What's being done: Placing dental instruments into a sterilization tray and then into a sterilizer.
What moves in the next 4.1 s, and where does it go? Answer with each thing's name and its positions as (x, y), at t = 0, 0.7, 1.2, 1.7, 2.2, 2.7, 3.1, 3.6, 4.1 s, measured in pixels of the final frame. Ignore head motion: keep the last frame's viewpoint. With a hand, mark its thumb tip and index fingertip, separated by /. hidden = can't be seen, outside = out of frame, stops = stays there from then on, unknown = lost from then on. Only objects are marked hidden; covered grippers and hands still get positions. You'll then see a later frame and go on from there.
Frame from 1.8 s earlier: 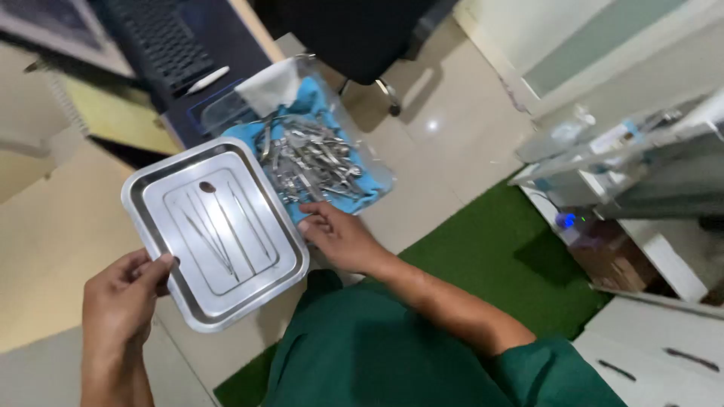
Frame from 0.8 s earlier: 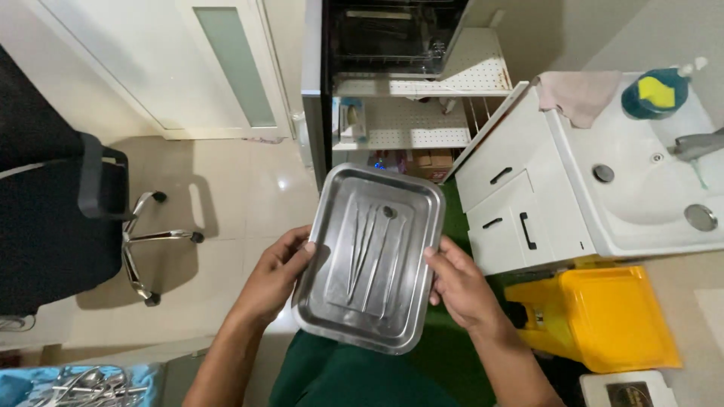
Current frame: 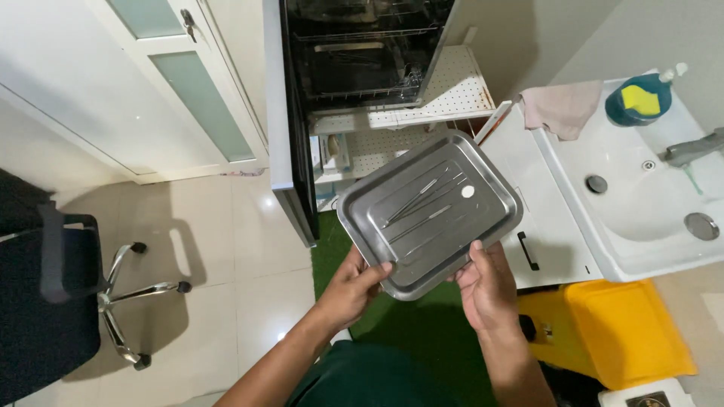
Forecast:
steel tray with dental mirror, tweezers and probe: (430, 215) (455, 168) (464, 153) (462, 157) (436, 183) (398, 263) (423, 251) (464, 177) (470, 147)
left hand: (388, 267)/(386, 235) (407, 206)/(407, 185) (409, 175)/(409, 159) (406, 161)/(400, 161) (383, 214)/(375, 203) (337, 313)/(338, 291) (358, 269)/(359, 260) (413, 184)/(408, 184) (418, 154)/(413, 154)
right hand: (476, 242)/(469, 222) (517, 175)/(491, 155) (540, 121)/(505, 120) (529, 133)/(507, 128) (490, 136)/(463, 136) (449, 181)/(424, 200) (490, 170)/(474, 179) (525, 112)/(547, 93) (594, 105)/(587, 103)

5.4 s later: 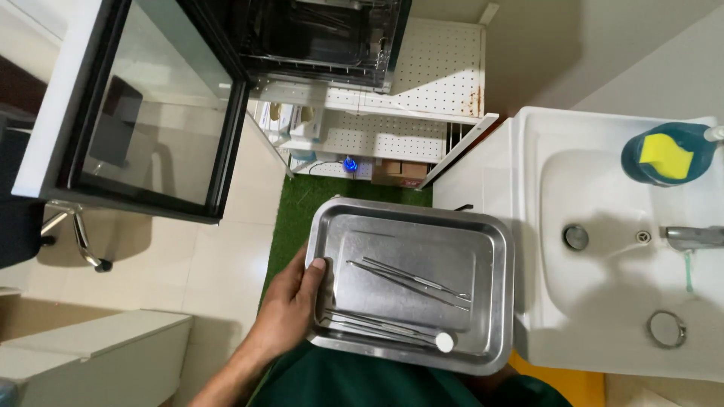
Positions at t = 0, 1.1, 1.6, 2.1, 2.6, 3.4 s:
steel tray with dental mirror, tweezers and probe: (409, 285) (397, 253) (424, 251) (413, 228) (407, 211) (371, 163)
pale pink cloth: hidden (413, 175) (442, 197) (466, 216) (487, 232) (457, 222)
left hand: (319, 263)/(318, 235) (316, 244)/(331, 243) (346, 235)/(346, 216) (335, 219)/(337, 212) (321, 199)/(337, 188) (335, 193)/(344, 190)
right hand: (474, 212)/(430, 194) (455, 200)/(421, 207) (457, 275)/(427, 266) (468, 220)/(443, 202) (485, 186)/(464, 184) (467, 176)/(449, 182)

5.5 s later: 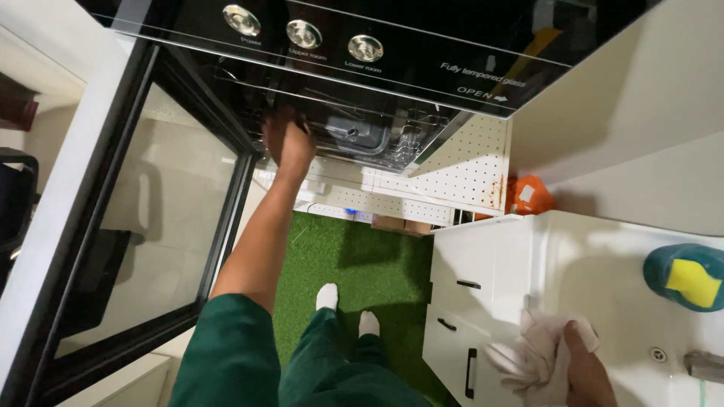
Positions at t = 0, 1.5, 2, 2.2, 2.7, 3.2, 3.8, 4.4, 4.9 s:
steel tray with dental mirror, tweezers and probe: (348, 128) (344, 137) (344, 138) (344, 134) (343, 134) (331, 129) (335, 120) stops
left hand: (303, 120)/(293, 109) (305, 110)/(307, 95) (302, 110)/(299, 105) (297, 100)/(293, 95) (298, 115)/(296, 111) (308, 110)/(302, 96) (303, 132)/(293, 119) (314, 131)/(304, 120) (316, 131)/(307, 116)

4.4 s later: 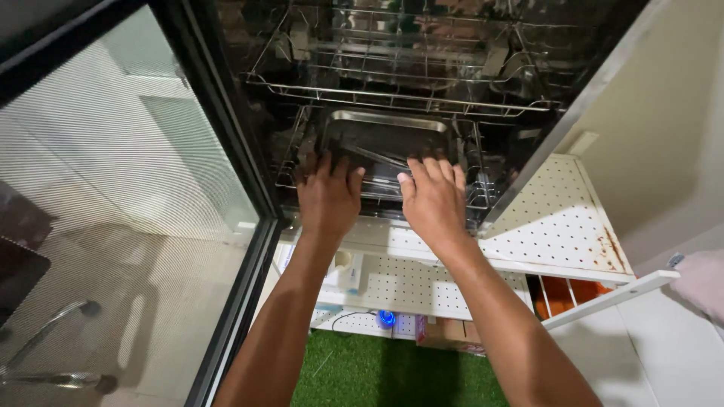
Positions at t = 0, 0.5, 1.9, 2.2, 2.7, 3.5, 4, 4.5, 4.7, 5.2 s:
right hand: (401, 177)/(412, 158) (399, 177)/(410, 160) outside outside unknown

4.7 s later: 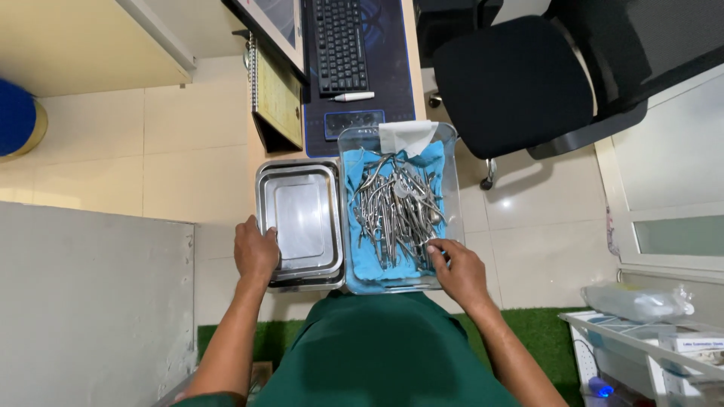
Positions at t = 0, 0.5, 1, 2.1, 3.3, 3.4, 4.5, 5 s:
second steel tray: (300, 219) (301, 221) (298, 218) (279, 219) (297, 216) stops
left hand: (272, 229)/(252, 218) (267, 230)/(254, 218) (265, 221)/(258, 211) (246, 230)/(240, 230) (270, 220)/(257, 214) (283, 221)/(275, 214) (398, 246)/(394, 232) (390, 242)/(395, 233)
right hand: (429, 250)/(429, 244) (413, 238)/(414, 230) (394, 231)/(395, 224) (392, 233)/(393, 230) (397, 223)/(400, 220) (394, 230)/(399, 227) (399, 223)/(403, 229) (400, 219)/(392, 217)

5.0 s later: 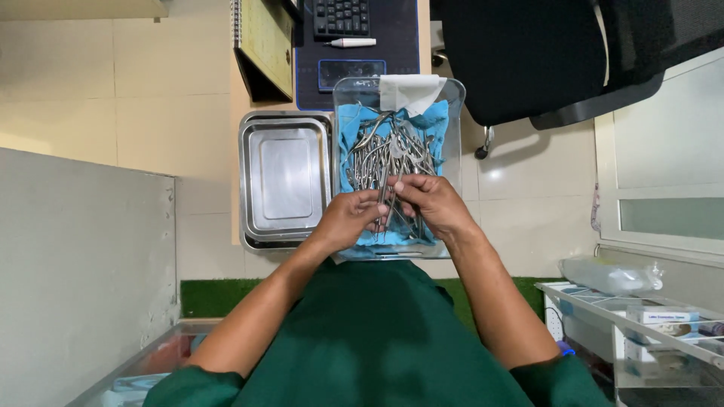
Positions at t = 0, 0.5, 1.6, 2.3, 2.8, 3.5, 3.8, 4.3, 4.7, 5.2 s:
thin steel dental probe: (381, 203) (373, 203) (376, 204) (364, 210) (287, 181) stops
slim steel dental instrument: (393, 199) (400, 187) (404, 187) (382, 195) (399, 188) hidden hidden hidden hidden hidden
steel dental tweezers: hidden hidden hidden hidden hidden hidden (363, 133) (388, 141) (395, 140) (373, 175)
left hand: (384, 209)/(390, 200) (379, 206)/(383, 194) (382, 208)/(378, 195) (380, 225)/(380, 213) (294, 201)/(286, 194) (293, 200)/(278, 195) (276, 208)/(265, 207) (294, 189)/(284, 181) (391, 167)/(388, 144) (370, 183)/(376, 174)
right hand: (397, 185)/(388, 183) (403, 174)/(393, 170) (408, 172)/(402, 170) (381, 190)/(376, 187) (400, 182)/(401, 184) (374, 119)/(374, 117) (371, 123)/(370, 123) (391, 119)/(383, 112) (416, 106)/(415, 111) (381, 166)/(375, 163)

